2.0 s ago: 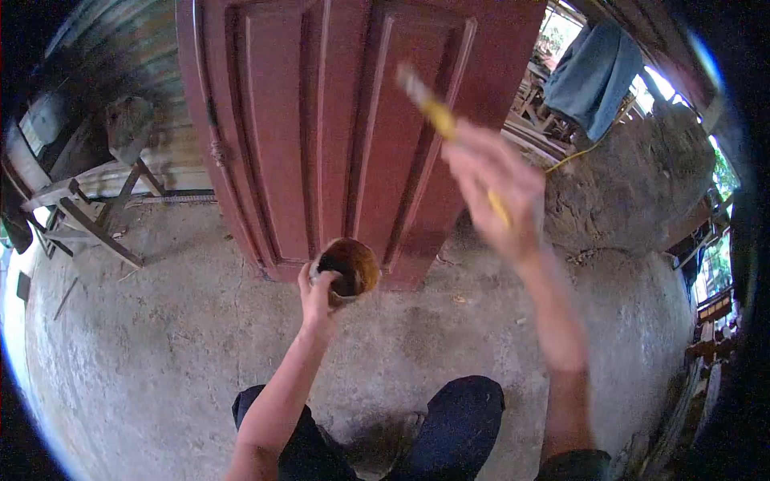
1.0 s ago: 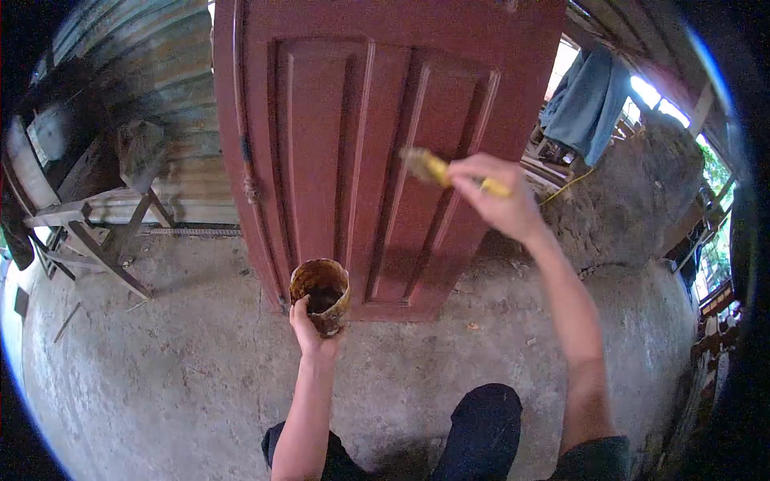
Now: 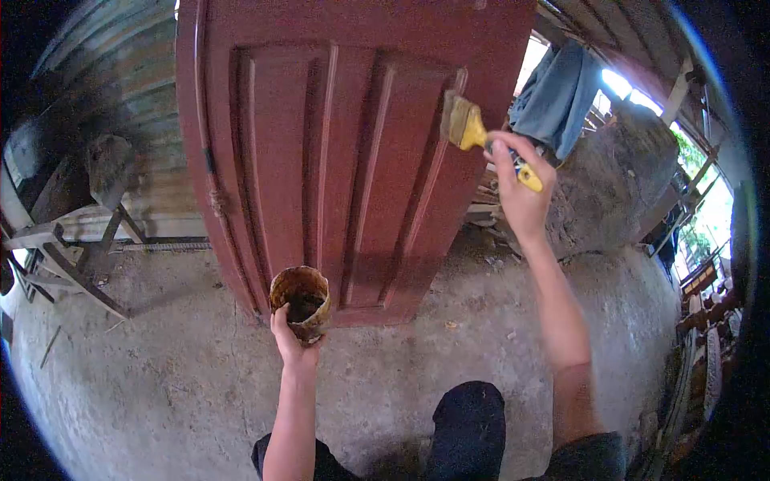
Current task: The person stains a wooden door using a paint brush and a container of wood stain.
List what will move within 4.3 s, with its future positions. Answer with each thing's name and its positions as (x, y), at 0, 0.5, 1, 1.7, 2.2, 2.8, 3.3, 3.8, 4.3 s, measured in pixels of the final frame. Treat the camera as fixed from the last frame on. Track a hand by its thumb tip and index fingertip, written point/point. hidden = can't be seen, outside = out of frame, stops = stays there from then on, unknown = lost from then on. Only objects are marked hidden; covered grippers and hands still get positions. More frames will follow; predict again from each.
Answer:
yellow-handled paint brush: (484, 139) (406, 274) (416, 294) (415, 313) (439, 281) (484, 208) (449, 262) (446, 254) (378, 319)
round container of wood stain: (301, 302) (311, 305) (326, 306) (328, 306) (338, 304) (342, 304) (344, 305) (334, 304) (358, 311)
left hand: (283, 307)/(287, 301) (296, 309)/(297, 304) (311, 307)/(310, 297) (315, 308)/(321, 300) (325, 307)/(331, 301) (328, 303)/(339, 295) (327, 305)/(342, 297) (316, 305)/(322, 295) (348, 316)/(323, 289)
right hand: (504, 137)/(500, 127) (416, 297)/(408, 289) (425, 319)/(419, 311) (423, 333)/(415, 327) (451, 303)/(440, 297) (482, 243)/(478, 235) (460, 287)/(454, 280) (453, 281)/(447, 272) (391, 332)/(383, 324)

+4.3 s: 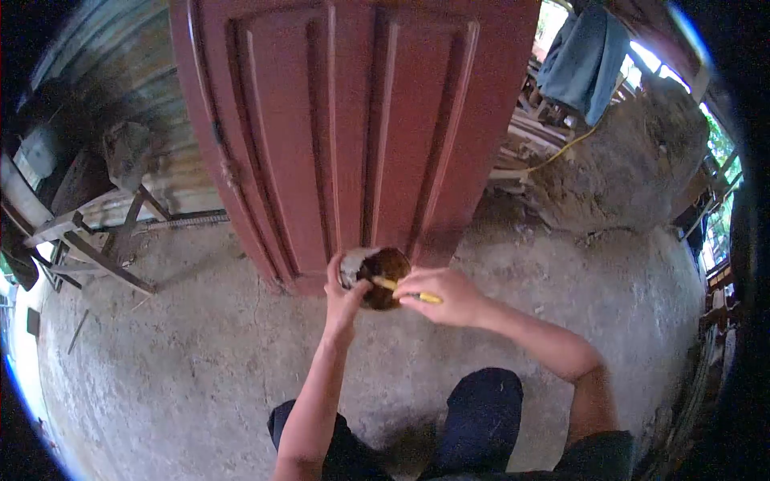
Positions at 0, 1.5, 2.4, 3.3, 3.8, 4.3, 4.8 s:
yellow-handled paint brush: (392, 286) (244, 126) (306, 287) (373, 287) (404, 283) (406, 286) (407, 289)
round container of wood stain: (375, 278) (234, 288) (253, 284) (265, 274) (265, 276) (258, 279) (269, 275)
left hand: (365, 282)/(341, 255) (219, 296)/(218, 303) (240, 294)/(242, 288) (252, 282)/(260, 272) (251, 284)/(259, 274) (242, 288)/(251, 276) (253, 282)/(263, 272)
right hand: (406, 300)/(398, 292) (253, 151)/(244, 147) (314, 304)/(307, 295) (384, 306)/(382, 301) (407, 298)/(405, 294) (291, 308)/(292, 307) (415, 300)/(411, 296)

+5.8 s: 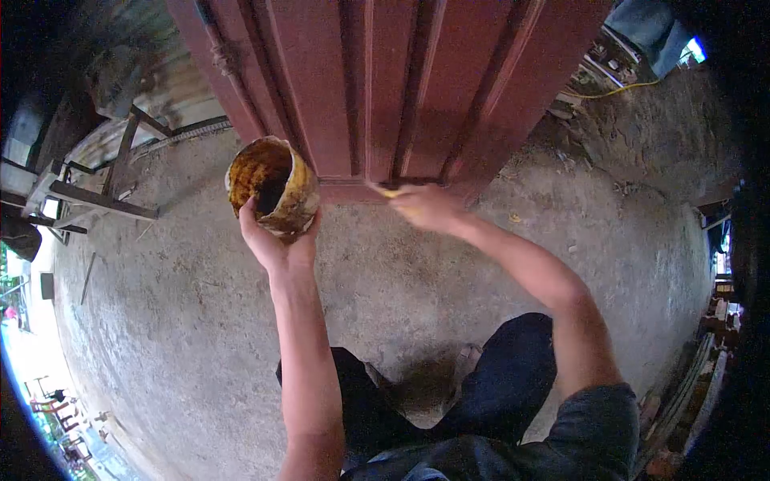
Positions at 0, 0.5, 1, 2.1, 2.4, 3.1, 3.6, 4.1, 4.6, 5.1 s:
yellow-handled paint brush: (392, 194) (445, 208) hidden (579, 111) (606, 36) (470, 215) (636, 34) (515, 172) (483, 222) outside
round container of wood stain: (272, 186) (275, 183) (263, 189) (300, 173) (310, 174) (334, 170) (363, 168) (399, 184) (442, 199) (282, 176)
left hand: (248, 197)/(262, 182) (252, 197)/(268, 179) (242, 202)/(255, 187) (276, 181)/(293, 165) (289, 180)/(304, 167) (310, 177)/(326, 164) (338, 171)/(354, 162) (384, 185)/(362, 164) (426, 199)/(401, 159) (263, 186)/(251, 192)
right hand: (397, 211)/(393, 207) (449, 219)/(447, 217) (301, 229)/(292, 217) (598, 149)/(587, 134) (603, 81)/(600, 60) (473, 232)/(467, 228) (648, 59)/(638, 46) (518, 215)/(517, 209) (493, 257)/(486, 247) (439, 25)/(414, 4)

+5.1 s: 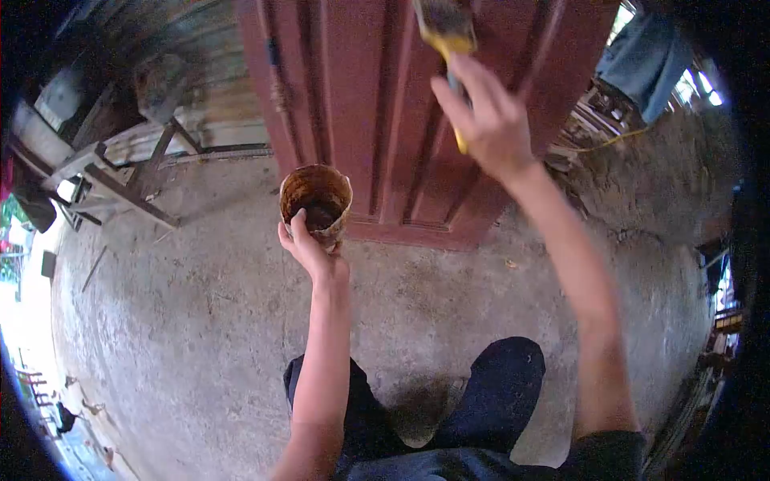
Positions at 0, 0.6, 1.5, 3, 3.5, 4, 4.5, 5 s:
yellow-handled paint brush: (452, 54) outside (345, 193) outside outside outside (272, 118) (240, 81)
round container of wood stain: (316, 204) (290, 209) (263, 216) (276, 211) (281, 208) (268, 211) (249, 221) (241, 224)
left hand: (302, 210)/(285, 215) (273, 218)/(261, 228) (246, 227)/(245, 232) (256, 219)/(250, 223) (263, 218)/(256, 225) (248, 223)/(242, 231) (231, 234)/(228, 244) (224, 239)/(223, 249)
right hand: (455, 99)/(440, 83) (342, 39)/(330, 28) (338, 207)/(342, 194) outside outside outside (284, 138)/(277, 132) (247, 119)/(245, 113)

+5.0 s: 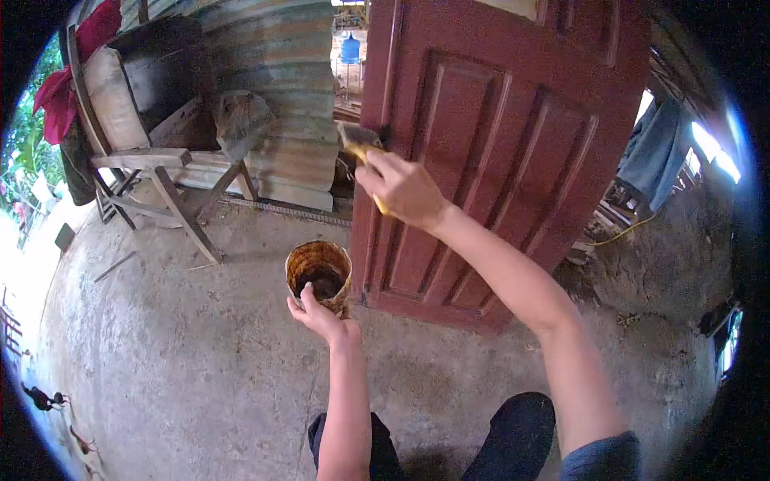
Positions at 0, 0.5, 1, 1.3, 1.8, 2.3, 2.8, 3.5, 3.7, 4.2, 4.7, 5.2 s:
yellow-handled paint brush: (365, 155) (359, 278) (424, 177) (462, 15) (613, 131) (619, 111) (600, 38) (628, 62) (640, 81) hidden hidden hidden
round container of wood stain: (319, 275) (316, 276) (336, 272) (346, 269) (352, 269) (397, 271) (414, 275) (409, 273) (416, 290) (503, 353) (647, 191) (604, 43)
left hand: (306, 284)/(291, 294) (303, 284)/(288, 293) (321, 279)/(307, 286) (332, 274)/(315, 281) (339, 273)/(319, 280) (384, 270)/(362, 274) (402, 275)/(376, 274) (398, 275)/(372, 275) (405, 289)/(377, 281) (492, 328)/(465, 308) (659, 164)/(571, 144) (596, 6)/(541, 20)
right hand: (363, 189)/(364, 184) (359, 300)/(353, 294) (431, 189)/(426, 186) (459, 21)/(450, 13) (617, 136)/(613, 127) (617, 133)/(613, 124) (603, 44)/(597, 36) (634, 79)/(630, 74) (647, 94)/(642, 86) unknown

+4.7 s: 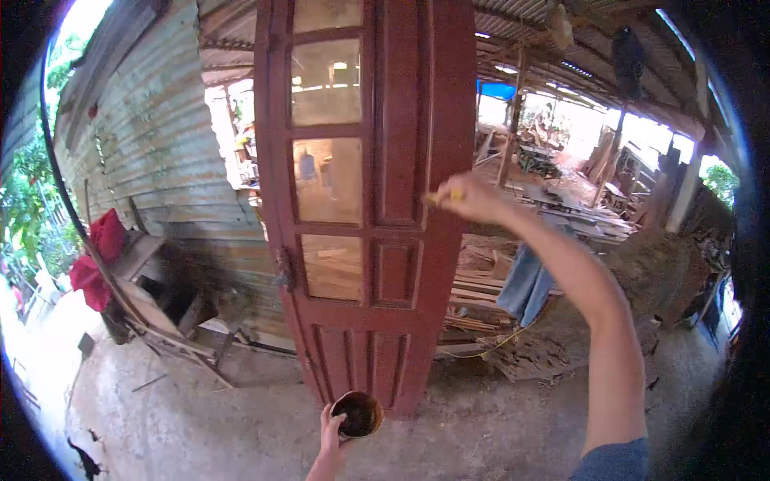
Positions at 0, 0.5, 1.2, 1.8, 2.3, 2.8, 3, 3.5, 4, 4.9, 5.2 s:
yellow-handled paint brush: (438, 198) (444, 39) outside outside (397, 117) (415, 170) (415, 190) (416, 235) (420, 232) (466, 190) (482, 126)
round container of wood stain: (356, 416) (355, 362) (390, 301) (388, 299) (386, 309) (393, 316) (390, 317) (387, 318) (384, 318) (398, 312) (404, 314)
left hand: (344, 418)/(333, 404) (343, 359)/(333, 353) (376, 296)/(365, 290) (376, 296)/(361, 291) (373, 307)/(357, 305) (379, 314)/(363, 309) (378, 314)/(363, 309) (376, 314)/(361, 310) (372, 312)/(360, 308) (386, 306)/(375, 302) (393, 308)/(383, 302)
right hand: (444, 206)/(438, 206) (448, 56)/(444, 52) outside outside (408, 138)/(400, 130) (412, 173)/(409, 170) (432, 84)/(428, 79) (426, 248)/(419, 241) (430, 247)/(424, 241) (468, 201)/(466, 199) (485, 148)/(478, 140)

